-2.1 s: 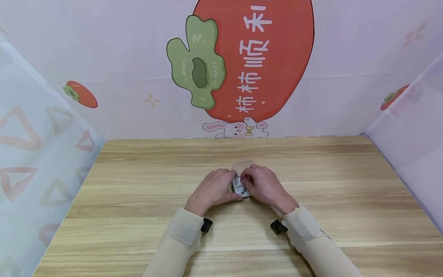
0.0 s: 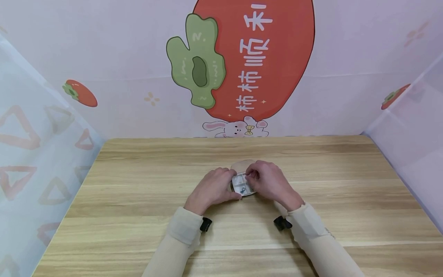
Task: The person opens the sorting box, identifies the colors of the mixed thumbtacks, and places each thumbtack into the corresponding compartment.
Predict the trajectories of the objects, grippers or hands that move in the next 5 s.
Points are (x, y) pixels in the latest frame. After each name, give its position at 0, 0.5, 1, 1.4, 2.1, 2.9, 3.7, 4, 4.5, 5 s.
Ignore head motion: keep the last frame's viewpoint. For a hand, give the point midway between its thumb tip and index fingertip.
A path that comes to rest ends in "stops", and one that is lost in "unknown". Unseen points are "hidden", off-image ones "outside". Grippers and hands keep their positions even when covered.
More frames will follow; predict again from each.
right hand: (245, 178) (260, 169) (260, 170) (259, 171) (258, 173) (259, 175) (259, 175) (258, 175) stops

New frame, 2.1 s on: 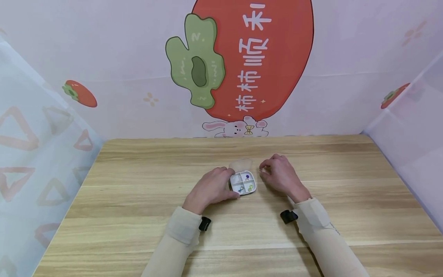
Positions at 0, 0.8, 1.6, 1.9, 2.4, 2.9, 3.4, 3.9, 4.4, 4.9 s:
right hand: (258, 172) (259, 175) (259, 175) (258, 175) (257, 174) (256, 173) (254, 173) (249, 175) (247, 175) (245, 176)

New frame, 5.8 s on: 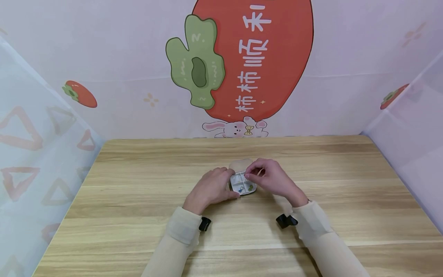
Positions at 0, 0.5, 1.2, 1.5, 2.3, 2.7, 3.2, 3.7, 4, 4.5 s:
right hand: (243, 177) (241, 180) (241, 181) (241, 182) (242, 181) (248, 177) (252, 175) stops

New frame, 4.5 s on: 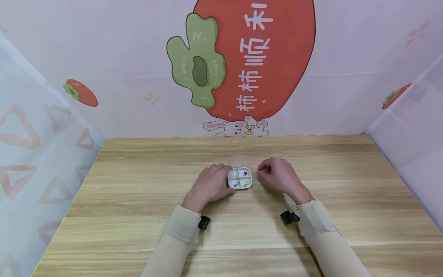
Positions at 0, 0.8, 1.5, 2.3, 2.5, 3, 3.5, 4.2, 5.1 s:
right hand: (255, 174) (256, 171) (244, 163) (242, 169) (242, 170) (242, 172) (242, 176) (241, 179) (241, 180)

